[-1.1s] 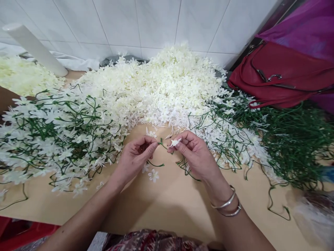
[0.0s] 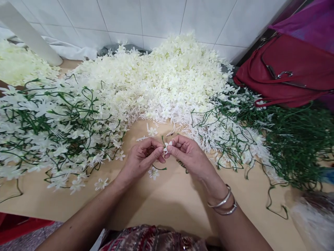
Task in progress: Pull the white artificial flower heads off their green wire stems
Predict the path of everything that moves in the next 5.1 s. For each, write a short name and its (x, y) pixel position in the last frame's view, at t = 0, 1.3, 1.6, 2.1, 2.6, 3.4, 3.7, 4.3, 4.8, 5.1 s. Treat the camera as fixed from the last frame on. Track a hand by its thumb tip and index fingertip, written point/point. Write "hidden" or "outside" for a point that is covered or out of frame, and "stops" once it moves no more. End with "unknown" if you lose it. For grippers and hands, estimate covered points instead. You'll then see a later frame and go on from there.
green wire stem: hidden hidden hidden (169, 147) (163, 144) (138, 162) (146, 164) (159, 168) stops
right hand: (166, 146)/(171, 149) (166, 146)/(170, 147) (164, 148)/(169, 148) (174, 138)/(175, 140) (171, 143)/(166, 148) (180, 135)/(175, 131) (169, 133)/(166, 136) (174, 145)/(174, 144) (175, 148)/(175, 148) (176, 148)/(179, 147)

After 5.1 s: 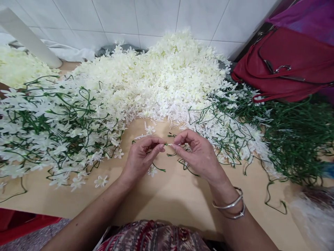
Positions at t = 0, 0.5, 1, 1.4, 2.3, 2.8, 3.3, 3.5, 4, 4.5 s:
white flower head: (150, 129) (150, 129) (150, 129) (150, 132) (160, 132) (168, 138) (167, 137) (168, 137) (170, 139) (178, 134)
left hand: (163, 145)/(164, 145) (166, 147)/(165, 148) (163, 144)/(162, 142) (151, 136)/(154, 127) (160, 131)/(158, 132) (167, 140)/(168, 136) (170, 141)/(169, 135) (169, 142)/(170, 136) (162, 140)/(162, 132) (166, 147)/(166, 150)
right hand: (173, 145)/(175, 143) (170, 148)/(170, 149) (170, 143)/(171, 142) (177, 135)/(175, 135) (172, 140)/(175, 141) (173, 141)/(171, 144) (170, 141)/(169, 144) (170, 141)/(169, 143) (171, 139)/(174, 140) (178, 136)/(181, 135)

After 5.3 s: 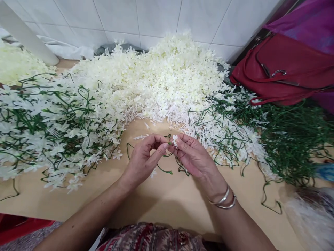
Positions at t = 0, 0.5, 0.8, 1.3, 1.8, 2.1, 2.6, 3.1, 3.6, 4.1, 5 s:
green wire stem: (161, 169) (162, 170) (161, 167) (159, 168) (160, 168) (158, 169) (161, 168) (165, 160) (166, 160) (163, 162) (151, 150)
white flower head: (174, 140) (172, 142) (170, 143) (165, 143) (171, 144) (168, 145) (167, 143) (167, 137) (171, 140) (168, 140) hidden
left hand: (167, 144)/(167, 146) (167, 145)/(168, 147) (165, 145)/(165, 146) (164, 145)/(163, 146) (167, 144)/(166, 147) (166, 145)/(165, 149) (166, 144)/(165, 147) (162, 140)/(161, 140) (164, 142)/(164, 142) (164, 142)/(162, 142) (146, 135)/(146, 128)
right hand: (175, 141)/(175, 142) (173, 141)/(174, 144) (169, 141)/(171, 144) (164, 142)/(167, 144) (170, 142)/(171, 143) (167, 144)/(171, 146) (165, 142)/(169, 145) (172, 139)/(173, 137) (169, 144)/(171, 138) (171, 142)/(171, 141) (182, 135)/(178, 135)

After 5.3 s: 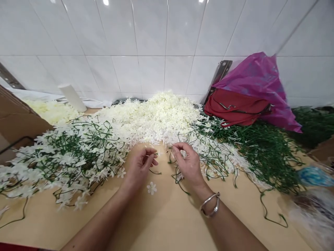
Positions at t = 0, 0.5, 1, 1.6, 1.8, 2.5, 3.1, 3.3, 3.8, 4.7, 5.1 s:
green wire stem: (153, 172) (153, 173) (153, 173) (153, 173) (153, 173) (162, 158) hidden hidden hidden hidden hidden
left hand: (155, 153)/(156, 152) (140, 149)/(145, 146) (144, 156)/(148, 155) (114, 200)/(120, 193) outside/(134, 213) (158, 160)/(159, 146) (146, 148)/(149, 140) (149, 150)/(153, 145) (146, 146)/(152, 146) (150, 152)/(154, 154) (153, 162)/(157, 151)
right hand: (176, 147)/(173, 148) (173, 152)/(168, 153) (169, 154)/(168, 157) (161, 160)/(160, 164) (162, 158)/(161, 162) (189, 169)/(191, 177) (167, 146)/(166, 143) (168, 146)/(166, 147) (168, 143)/(167, 140) (172, 149)/(163, 149) (174, 143)/(169, 143)

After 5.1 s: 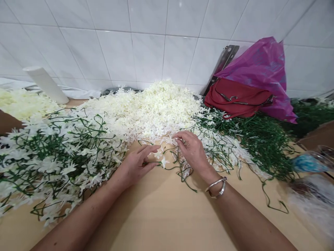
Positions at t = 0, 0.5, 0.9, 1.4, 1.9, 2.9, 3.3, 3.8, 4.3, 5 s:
green stem with white flower: (159, 162) (145, 177) hidden hidden hidden (148, 184) (146, 174) (146, 174) (146, 174) (145, 185)
white flower head: hidden hidden hidden hidden hidden (155, 154) (157, 156) (158, 150) (159, 151) (169, 144)
left hand: (156, 162)/(161, 149) (146, 161)/(158, 160) (164, 173)/(165, 171) (158, 168)/(163, 168) (157, 167)/(155, 171) (161, 165)/(160, 168) (155, 155)/(157, 154) (157, 149)/(155, 148) (157, 152)/(158, 150) (161, 165)/(163, 162)
right hand: (178, 138)/(173, 139) (179, 138)/(176, 138) (177, 139)/(173, 139) (176, 139)/(173, 138) (174, 140)/(171, 139) (170, 143)/(170, 143) (168, 145)/(167, 145) (162, 150)/(161, 151) (160, 152)/(163, 146) (167, 145)/(170, 146)

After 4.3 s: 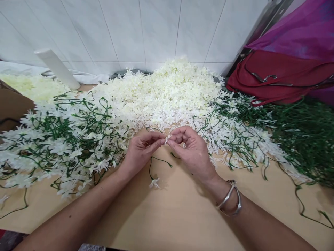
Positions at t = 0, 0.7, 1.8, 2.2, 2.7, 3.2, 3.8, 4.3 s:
green stem with white flower: (152, 162) (151, 173) (158, 155) (156, 160) (157, 163) (157, 164) (159, 161) (159, 161)
white flower head: (167, 139) (179, 132) (171, 139) (169, 142) stops
left hand: (165, 141)/(166, 139) (169, 155)/(171, 151) (164, 141)/(164, 139) (165, 144)/(164, 144) (167, 144)/(165, 149) (168, 144)/(165, 148) (167, 142)/(166, 144) (166, 143)/(166, 147)
right hand: (168, 141)/(172, 135) (177, 133)/(180, 135) (169, 137)/(172, 142) (167, 140)/(171, 144) (164, 142)/(168, 147) (163, 142)/(167, 147) (165, 142)/(170, 143) (165, 143)/(169, 146)

